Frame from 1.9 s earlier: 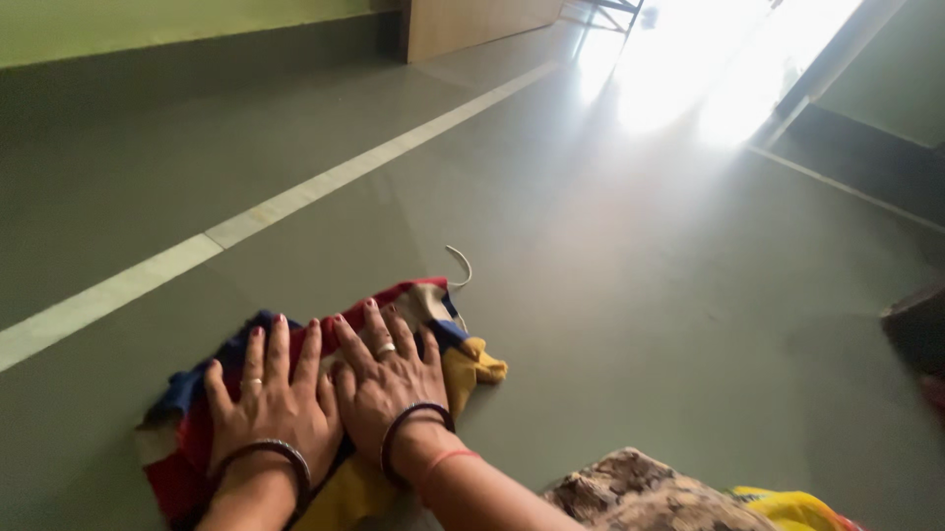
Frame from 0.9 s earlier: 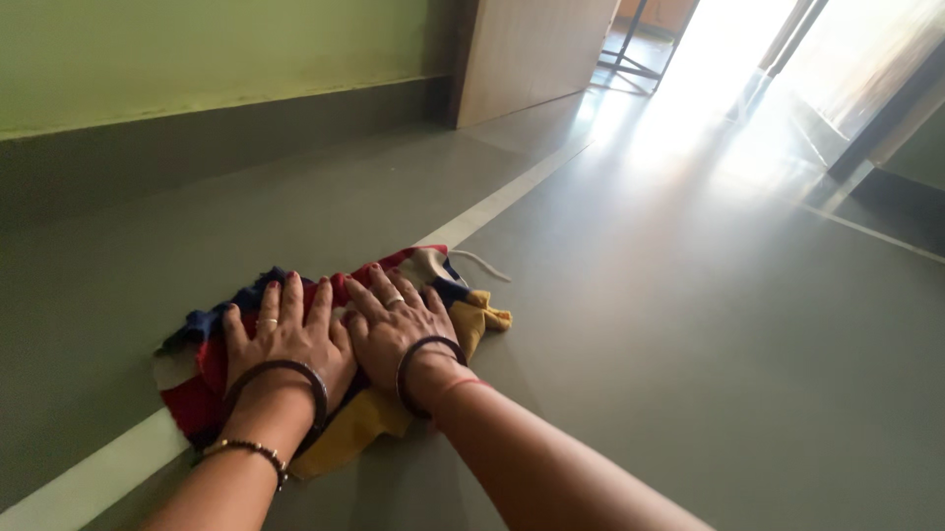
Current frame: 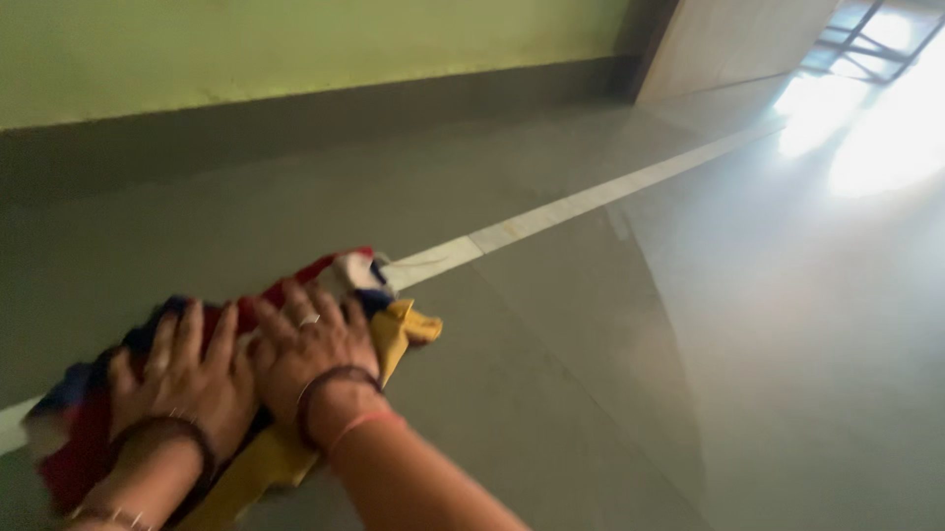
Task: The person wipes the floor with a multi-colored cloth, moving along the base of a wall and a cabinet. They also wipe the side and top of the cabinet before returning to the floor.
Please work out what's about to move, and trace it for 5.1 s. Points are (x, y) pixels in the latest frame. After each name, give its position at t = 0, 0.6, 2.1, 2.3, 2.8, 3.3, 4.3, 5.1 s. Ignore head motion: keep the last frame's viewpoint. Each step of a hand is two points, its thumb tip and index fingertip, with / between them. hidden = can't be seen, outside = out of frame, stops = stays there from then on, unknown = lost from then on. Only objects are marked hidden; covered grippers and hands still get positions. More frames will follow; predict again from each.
multi-colored cloth: (236, 386) (213, 381) (245, 382) (243, 370) (239, 351) (240, 429) (258, 400) (267, 460)
left hand: (244, 351)/(224, 302) (201, 349)/(191, 293) (236, 345)/(232, 293) (237, 331)/(232, 284) (240, 321)/(234, 292) (242, 390)/(236, 329) (263, 356)/(251, 303) (280, 411)/(275, 344)
right hand: (253, 339)/(255, 293) (208, 363)/(218, 315) (252, 362)/(258, 297) (254, 350)/(261, 292) (255, 332)/(261, 289) (263, 402)/(278, 337) (277, 343)/(281, 293) (297, 388)/(314, 327)

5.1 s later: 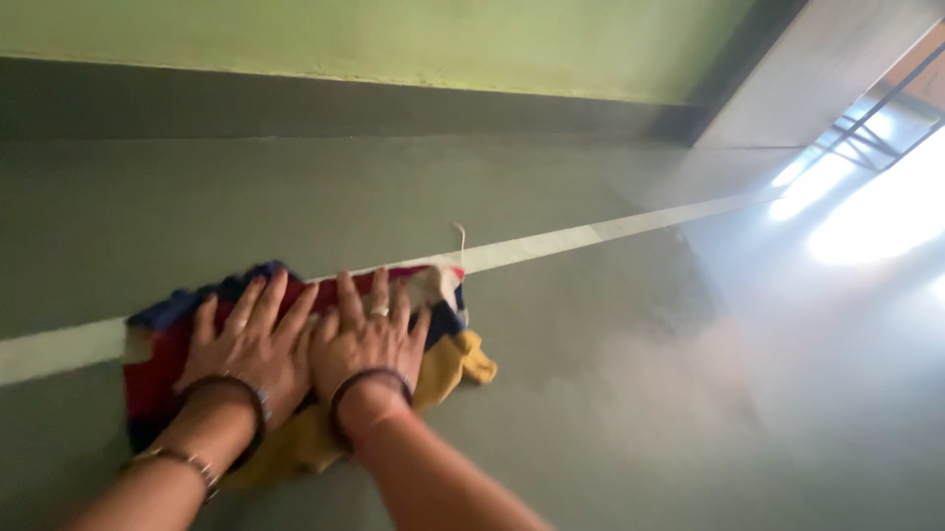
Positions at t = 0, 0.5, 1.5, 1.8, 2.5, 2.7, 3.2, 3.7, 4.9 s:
multi-colored cloth: (298, 369) (327, 376) (221, 313) (229, 325) (255, 312) (256, 287) (264, 267) (260, 279) (252, 221)
left hand: (312, 333)/(314, 279) (321, 354)/(331, 295) (216, 286)/(192, 242) (226, 288)/(190, 248) (258, 270)/(246, 224) (260, 254)/(249, 212) (263, 240)/(251, 207) (269, 248)/(256, 204) (269, 187)/(269, 140)
right hand: (334, 314)/(351, 270) (354, 326)/(381, 281) (261, 265)/(261, 230) (268, 270)/(265, 237) (288, 263)/(299, 227) (287, 248)/(299, 212) (285, 244)/(295, 209) (287, 239)/(306, 206) (285, 173)/(313, 140)

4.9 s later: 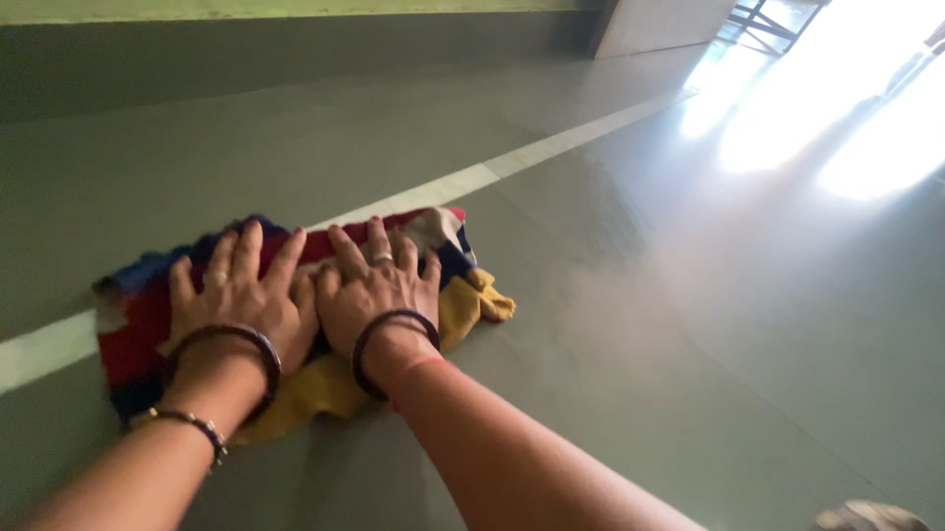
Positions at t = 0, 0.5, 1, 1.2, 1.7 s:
multi-colored cloth: (295, 320) (283, 289) (289, 314) (283, 328) (270, 290)
left hand: (304, 280)/(293, 227) (280, 256)/(268, 211) (292, 274)/(277, 222) (295, 280)/(283, 229) (283, 250)/(266, 205)
right hand: (325, 272)/(341, 224) (300, 254)/(317, 213) (307, 259)/(327, 214) (312, 267)/(331, 220) (299, 233)/(308, 190)

